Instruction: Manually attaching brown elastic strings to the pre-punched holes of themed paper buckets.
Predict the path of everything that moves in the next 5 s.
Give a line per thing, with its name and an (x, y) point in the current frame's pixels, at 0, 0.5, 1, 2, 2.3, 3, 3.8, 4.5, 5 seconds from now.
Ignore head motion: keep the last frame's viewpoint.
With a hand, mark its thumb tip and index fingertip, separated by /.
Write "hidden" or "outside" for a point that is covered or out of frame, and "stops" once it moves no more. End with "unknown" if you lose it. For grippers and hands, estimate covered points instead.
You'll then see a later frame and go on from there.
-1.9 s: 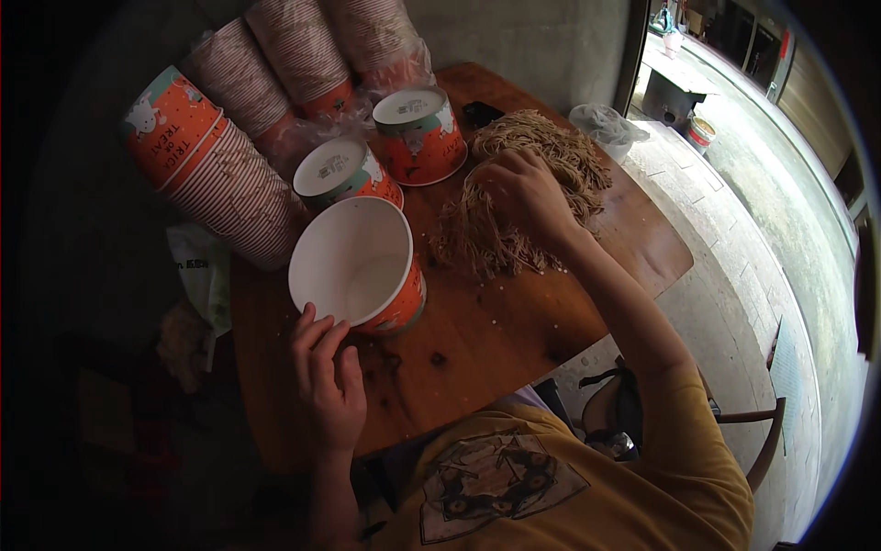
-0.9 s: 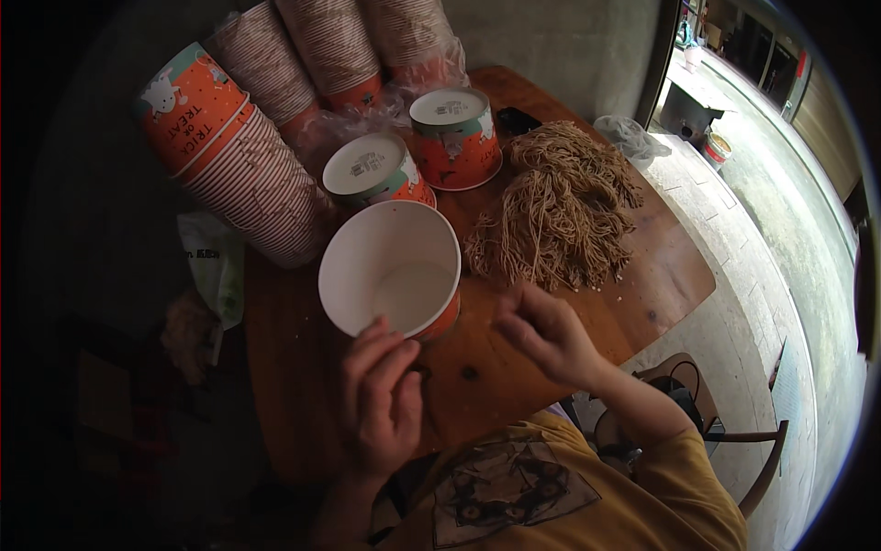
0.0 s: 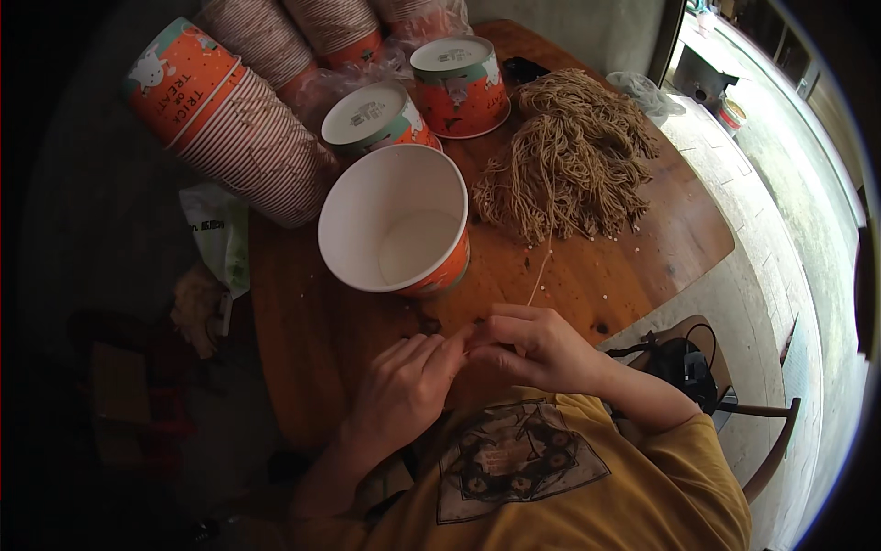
orange Halloween paper bucket: (396, 222) (400, 222) (403, 232) (430, 222) (436, 218) stops
brown elastic string: (533, 295) (515, 277) (471, 264) (457, 285) (471, 274) (472, 280) (488, 241) (469, 289) (471, 272)
left hand: (453, 358)/(460, 332) (347, 297)/(360, 262) (381, 264)/(393, 236) (410, 287)/(433, 229) (426, 275)/(439, 221) (431, 260)/(439, 222) (450, 266)/(453, 222) (444, 260)/(445, 217) (452, 266)/(455, 222)
right hand: (483, 352)/(483, 345) (509, 288)/(511, 294) (474, 272)/(474, 267) (465, 287)/(460, 275) (478, 284)/(475, 273) (480, 290)/(479, 279) (495, 253)/(495, 241) (483, 299)/(481, 290) (478, 256)/(496, 244)

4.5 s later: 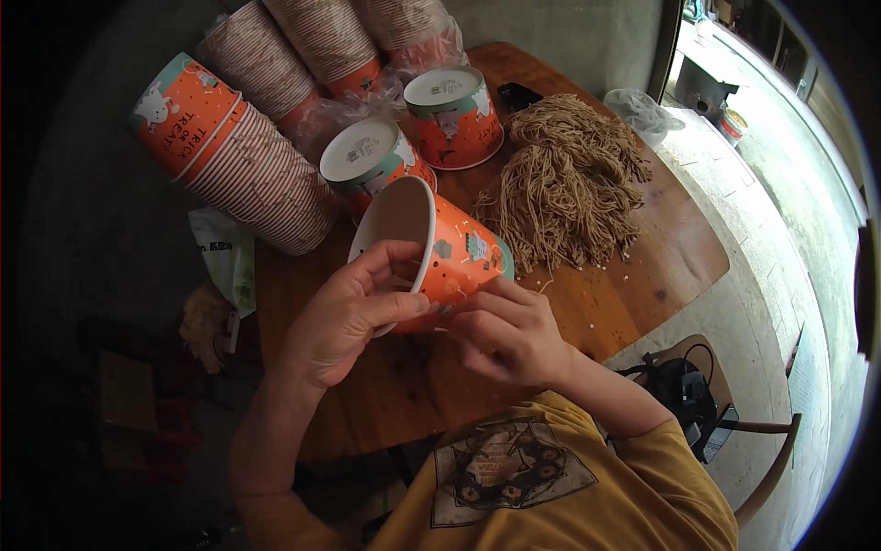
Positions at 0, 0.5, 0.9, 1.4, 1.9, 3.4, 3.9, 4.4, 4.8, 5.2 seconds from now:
orange Halloween paper bucket: (429, 255) (424, 256) (420, 257) (438, 269) (454, 283) stops
brown elastic string: (452, 322) (453, 307) (449, 304) (500, 292) (513, 270) (530, 293) (536, 276) (528, 279) (523, 297) (536, 285)
left hand: (425, 297)/(429, 255) (432, 303)/(438, 260) (437, 308)/(446, 257) (489, 289)/(494, 291) (483, 266)/(495, 254) (539, 308)/(548, 311) (534, 291)/(546, 294) (522, 296)/(533, 286) (528, 306)/(531, 280) (526, 299)/(522, 275)
right hand: (466, 330)/(462, 323) (460, 292)/(475, 281) (461, 292)/(476, 283) (507, 308)/(511, 292) (514, 285)/(520, 262) (502, 254)/(496, 245) (547, 314)/(563, 302) (551, 313)/(547, 294) (539, 294)/(520, 267) (553, 298)/(555, 286)

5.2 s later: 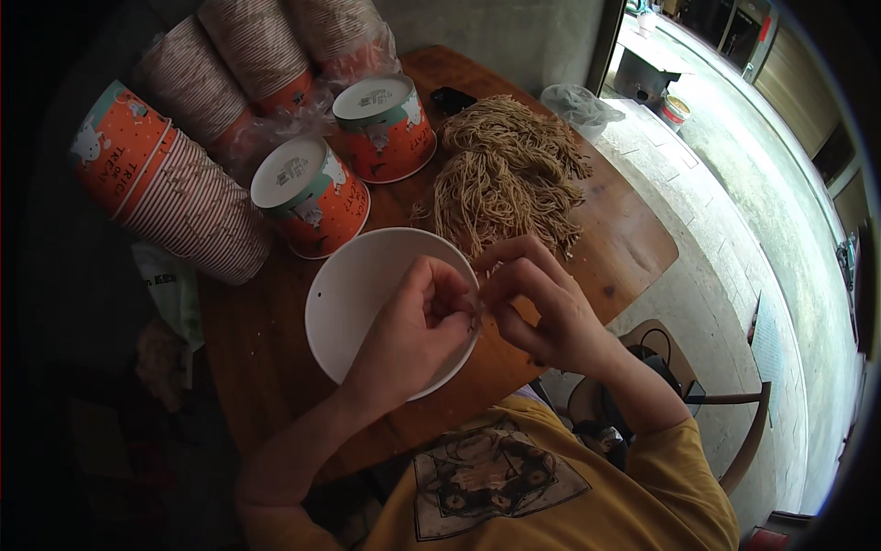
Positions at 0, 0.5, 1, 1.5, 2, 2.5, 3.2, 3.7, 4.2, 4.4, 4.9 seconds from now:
brown elastic string: (478, 300) (490, 310) (476, 315) (476, 322) (475, 314) (474, 305) (473, 310) stops
left hand: (469, 315)/(462, 292) (456, 317)/(480, 296) (457, 324)/(465, 297) (462, 324)/(460, 311) (460, 319)/(460, 305) (463, 303)/(468, 311) (470, 318)/(468, 312) (471, 318)/(465, 314) (471, 311)/(468, 309) (468, 311)/(465, 308) (459, 310)/(457, 299)
right hand: (497, 312)/(497, 301) (481, 320)/(487, 306) (479, 324)/(487, 312) (478, 333)/(486, 319) (477, 324)/(487, 314) (485, 314)/(491, 296) (481, 317)/(487, 304) (500, 300)/(490, 309) (490, 321)/(489, 309) stops

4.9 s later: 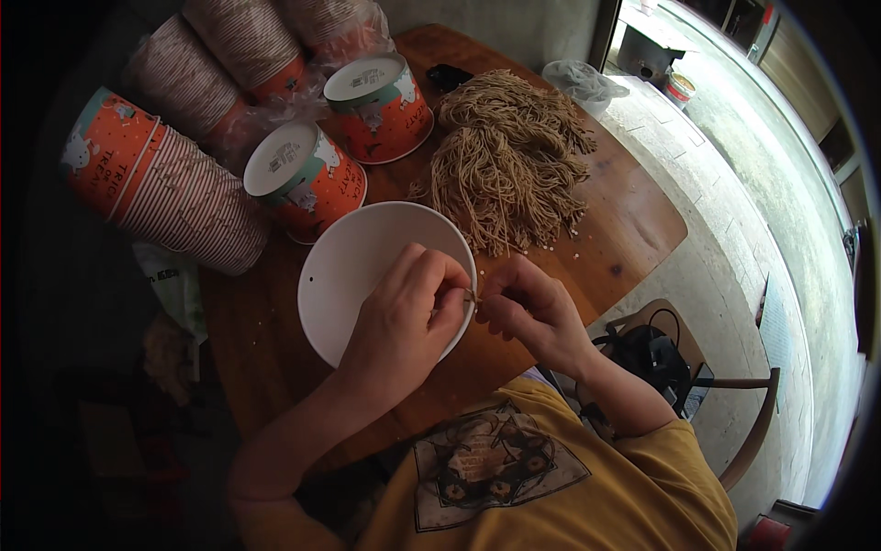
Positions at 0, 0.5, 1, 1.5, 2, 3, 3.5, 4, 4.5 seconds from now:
orange Halloween paper bucket: (387, 289) (387, 289) (387, 289) (387, 289) (371, 277) (356, 299) (309, 294) (295, 311) (305, 306)
brown elastic string: (474, 296) (473, 297) (473, 305) (477, 314) (461, 333) (456, 345) (388, 349) (357, 293) (338, 295)
left hand: (455, 293)/(453, 281) (452, 292)/(445, 285) (442, 291)/(435, 289) (448, 345)/(428, 326) (426, 358)/(426, 314) (419, 379)/(414, 338) (245, 357)/(257, 355) (326, 357)/(319, 344) (334, 366)/(336, 301)
right hand: (489, 302)/(490, 298) (494, 300)/(493, 303) (498, 310)/(499, 309) (493, 317)/(498, 316) (479, 334)/(481, 324) (420, 443)/(401, 428) (518, 351)/(501, 337) (482, 255)/(474, 230) (483, 234)/(472, 218)

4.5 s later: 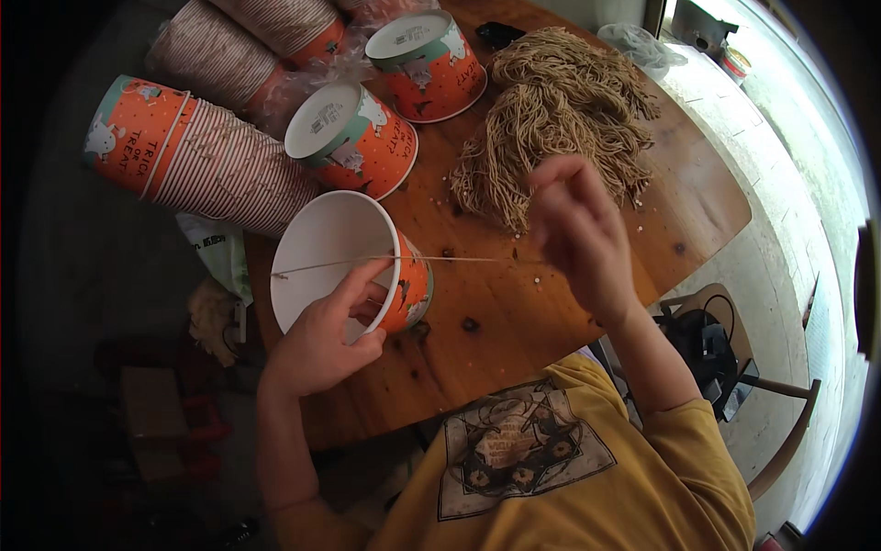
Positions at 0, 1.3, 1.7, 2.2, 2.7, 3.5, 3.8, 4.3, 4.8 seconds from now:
brown elastic string: (388, 258) (367, 248) (347, 254) (404, 235) (393, 251) (428, 244) (427, 252) (433, 254) (437, 256)
left hand: (381, 332)/(386, 264) (390, 316)/(393, 237) (394, 279)/(397, 276) (389, 239)/(394, 245) (420, 252)/(433, 254) (427, 243)/(439, 237) (422, 252)/(429, 241) (433, 257)/(420, 241) (441, 262)/(420, 244)
right hand: (548, 198)/(535, 181) (424, 279)/(434, 269) (423, 284)/(429, 269) (456, 260)/(455, 251) (394, 245)/(400, 229) (440, 277)/(456, 263) (442, 284)/(444, 270) (451, 260)/(450, 238) (455, 254)/(458, 241)

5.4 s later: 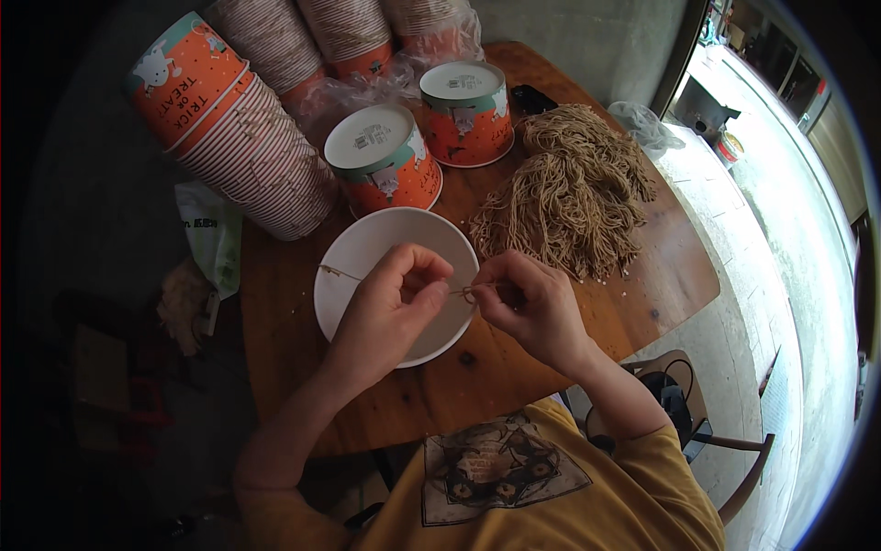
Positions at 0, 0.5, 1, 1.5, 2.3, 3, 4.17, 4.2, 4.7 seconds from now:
brown elastic string: (457, 292) (469, 289) (468, 289) (469, 291) (468, 299) (470, 300) (475, 288) stops
left hand: (443, 289)/(442, 274) (465, 299)/(459, 287) (465, 295)/(461, 284) (461, 291)/(461, 274) (455, 303)/(458, 292) (463, 303)/(464, 294) (473, 291)/(467, 269) stops

